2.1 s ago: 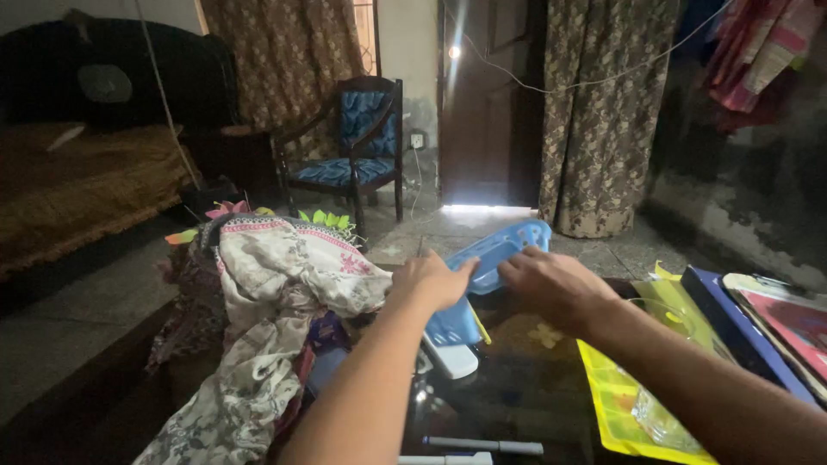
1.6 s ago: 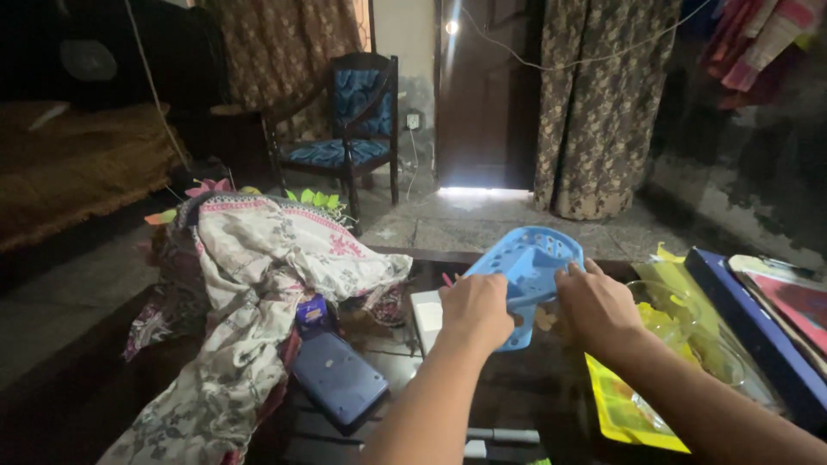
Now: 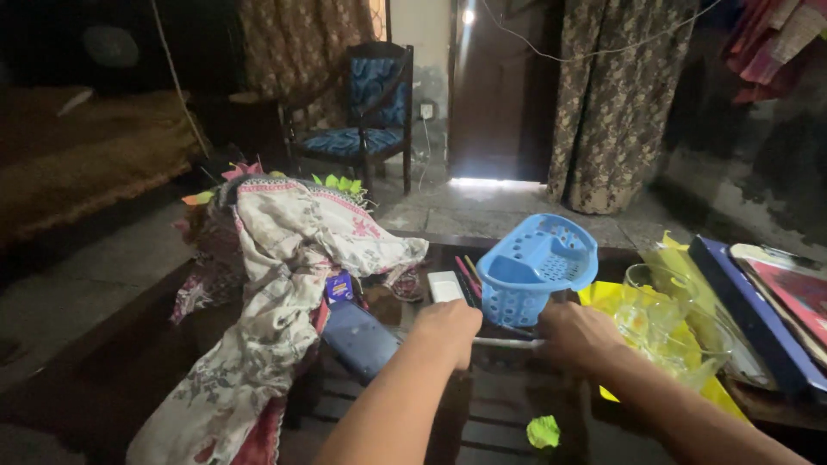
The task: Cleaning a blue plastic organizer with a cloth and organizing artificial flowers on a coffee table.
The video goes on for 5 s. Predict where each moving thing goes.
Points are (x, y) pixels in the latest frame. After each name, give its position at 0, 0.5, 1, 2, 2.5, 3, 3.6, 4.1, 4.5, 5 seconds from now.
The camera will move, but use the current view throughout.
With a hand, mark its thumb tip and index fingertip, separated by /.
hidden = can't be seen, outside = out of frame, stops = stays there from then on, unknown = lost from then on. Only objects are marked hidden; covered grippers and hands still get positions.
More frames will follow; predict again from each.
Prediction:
white floral cloth: (284, 284) (284, 284) (284, 284) (284, 284) (280, 268) (254, 280) (256, 276) (256, 269) (269, 283) (246, 265)
dark blue flat case: (359, 338) (337, 317) (386, 309) (394, 307) (380, 307) (363, 306) stops
small purple and orange box: (339, 288) (339, 288) (339, 288) (339, 288) (339, 288) (324, 288) (304, 289) (363, 274) (414, 261) (410, 260)
gray marker pen: (519, 332) (546, 339) stops
left hand: (453, 351)/(460, 337) (382, 365)/(371, 342) (415, 349)/(409, 334) (413, 345)/(399, 315) (285, 312)/(281, 285) (188, 298)/(185, 297) (237, 326)/(218, 276) (264, 325)/(240, 285) (240, 327)/(221, 322) (165, 241)/(174, 249)
right hand: (541, 351)/(549, 337) (427, 350)/(428, 337) (443, 351)/(442, 333) (435, 350)/(434, 332) (376, 302)/(380, 304) (335, 288)/(339, 266) (305, 292)/(333, 257) (368, 286)/(383, 257) (434, 288)/(443, 252) (326, 302)/(321, 244)

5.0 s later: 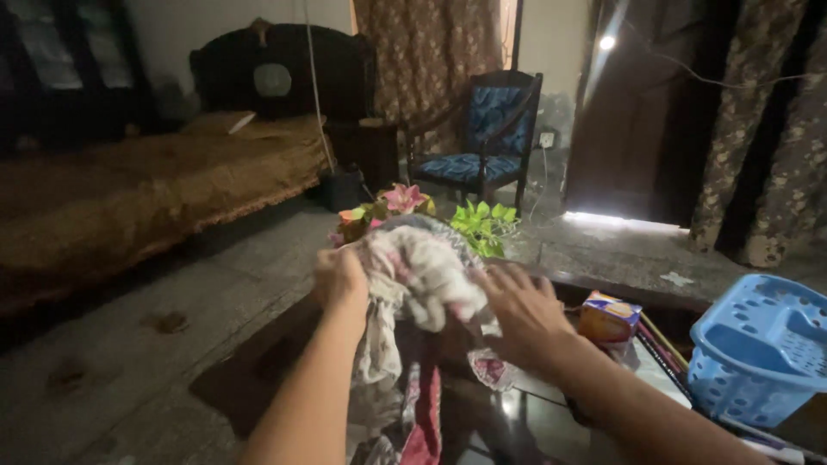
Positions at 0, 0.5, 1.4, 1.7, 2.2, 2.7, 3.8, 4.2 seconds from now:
white floral cloth: (411, 284) (398, 327) (351, 318) (349, 306) (324, 279) (336, 292) (346, 304) (356, 310)
wicker basket of artificial flowers: (426, 217) (426, 217) (432, 233) (439, 245) (455, 287) (470, 309) (479, 316) (484, 314)
left hand: (345, 252)/(346, 259) (384, 275)/(368, 305) (365, 260)/(347, 256) (357, 247)/(340, 245) (328, 232)/(309, 237) (339, 225)/(313, 224) (359, 238)/(331, 229) (369, 251)/(342, 245)
right hand: (490, 336)/(489, 273) (392, 397)/(381, 368) (403, 260)/(416, 226) (403, 269)/(427, 277) (467, 313)/(485, 314) (535, 284)/(521, 279) (440, 353)/(467, 313) (448, 347)/(487, 345)

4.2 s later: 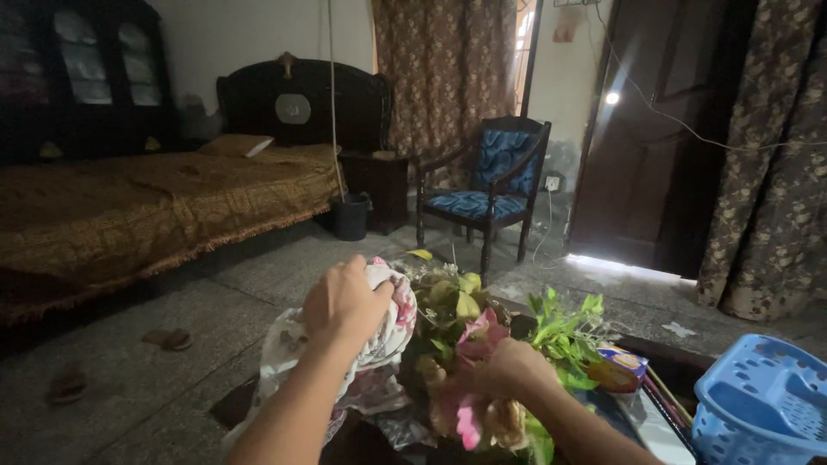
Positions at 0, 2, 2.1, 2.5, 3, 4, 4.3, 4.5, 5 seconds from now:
white floral cloth: (372, 342) (434, 320) (431, 319) (529, 293) (732, 364) (680, 418) (674, 431) (677, 436) (674, 429)
wicker basket of artificial flowers: (491, 355) (588, 397) (588, 397) (588, 397) (588, 397) (588, 397) (571, 401) (577, 411) (557, 402)
left hand: (389, 287)/(363, 279) (456, 243)/(423, 236) (444, 224)/(412, 229) (514, 208)/(484, 232) (565, 292)/(551, 295) (581, 296)/(576, 287) (549, 340)/(536, 332) (554, 353)/(531, 340) (546, 348)/(511, 343)

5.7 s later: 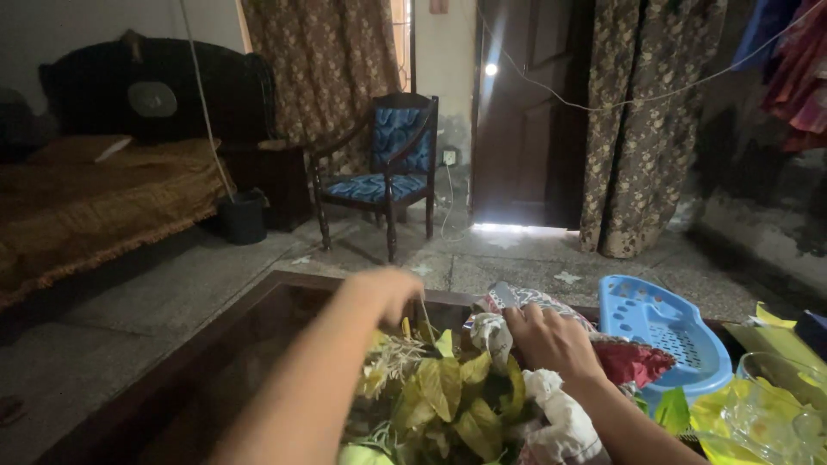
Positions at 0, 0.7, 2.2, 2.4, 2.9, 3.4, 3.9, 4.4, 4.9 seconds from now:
white floral cloth: (566, 387) (557, 399) (566, 222) (537, 217) (539, 210) (421, 345) (375, 324) (374, 335) (406, 390)
wicker basket of artificial flowers: (433, 394) (432, 400) (395, 288) (397, 315) (405, 339) (400, 317) (407, 394) (395, 387) (412, 344)
left hand: (390, 315)/(418, 297) (409, 336)/(405, 340) (255, 290)/(268, 298) (275, 344)/(300, 353) (330, 413)/(340, 407) (324, 400)/(332, 410) (299, 401)/(312, 427) (311, 406)/(310, 424) (325, 409)/(335, 399)
right hand: (522, 331)/(521, 314) (524, 333)/(523, 307) (585, 223)/(596, 225) (553, 217)/(565, 200) (549, 206)/(587, 139) (406, 412)/(395, 378) (379, 368)/(367, 320) (367, 384)/(345, 322) (352, 440)/(344, 387)

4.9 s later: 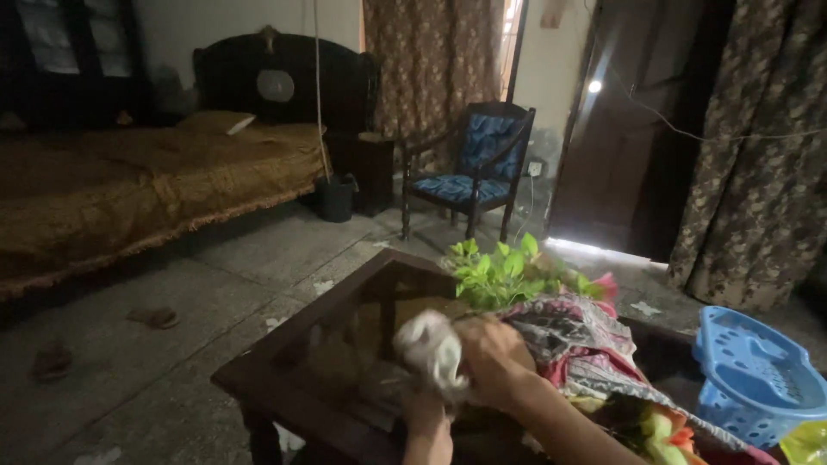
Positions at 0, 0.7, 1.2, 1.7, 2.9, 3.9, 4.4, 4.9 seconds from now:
white floral cloth: (517, 349) (513, 343) (635, 243) (604, 256) (787, 250) outside (757, 282) (669, 273)
wicker basket of artificial flowers: (517, 316) (523, 306) (542, 346) (542, 346) (516, 232) (562, 212) (591, 206) (532, 203)
left hand: (431, 357)/(436, 353) (423, 408)/(419, 412) (430, 351)/(427, 376) (489, 408)/(480, 307) (508, 279)/(443, 254) (507, 258)/(502, 288) (515, 259)/(571, 311) (507, 260)/(576, 289)
right hand: (468, 378)/(463, 337) (473, 363)/(460, 333) (638, 220)/(654, 206) (603, 261)/(623, 243) (702, 269)/(703, 251) (793, 297)/(775, 289) (731, 301)/(735, 277) (672, 304)/(698, 248)

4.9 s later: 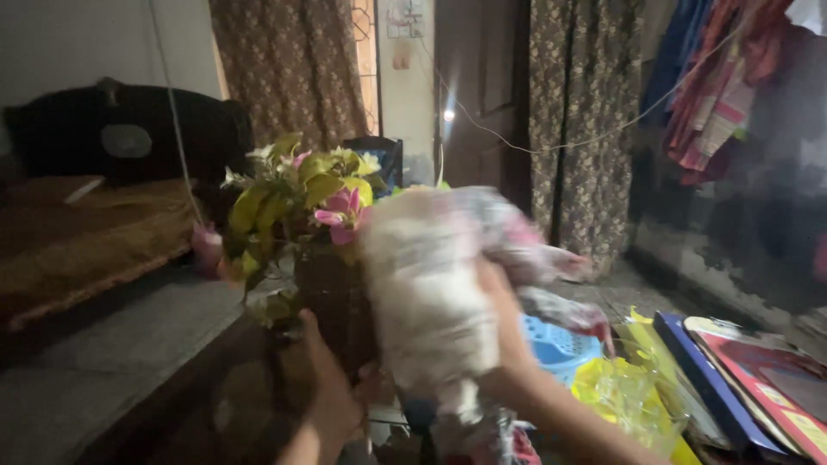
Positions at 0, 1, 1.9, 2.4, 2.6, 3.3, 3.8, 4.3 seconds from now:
white floral cloth: (439, 291) (414, 292) (425, 354) (464, 272) (461, 273) (492, 344) (530, 341) (589, 284)
wicker basket of artificial flowers: (323, 252) (380, 195) (347, 188) (383, 190) (447, 175) (467, 283) (439, 277) (363, 291)
left hand: (305, 307)/(372, 319) (380, 280)/(414, 280) (381, 263)/(333, 238) (373, 276)/(379, 284) (402, 291)/(407, 299) (426, 330)/(382, 295) (389, 321)/(354, 276) (336, 332)/(306, 282)
right hand: (443, 316)/(457, 267) (393, 343)/(389, 307) (415, 378)/(416, 380) (459, 354)/(447, 320) (442, 291)/(440, 274) (500, 289)/(485, 284) (538, 294)/(547, 283) (551, 317)/(547, 302)

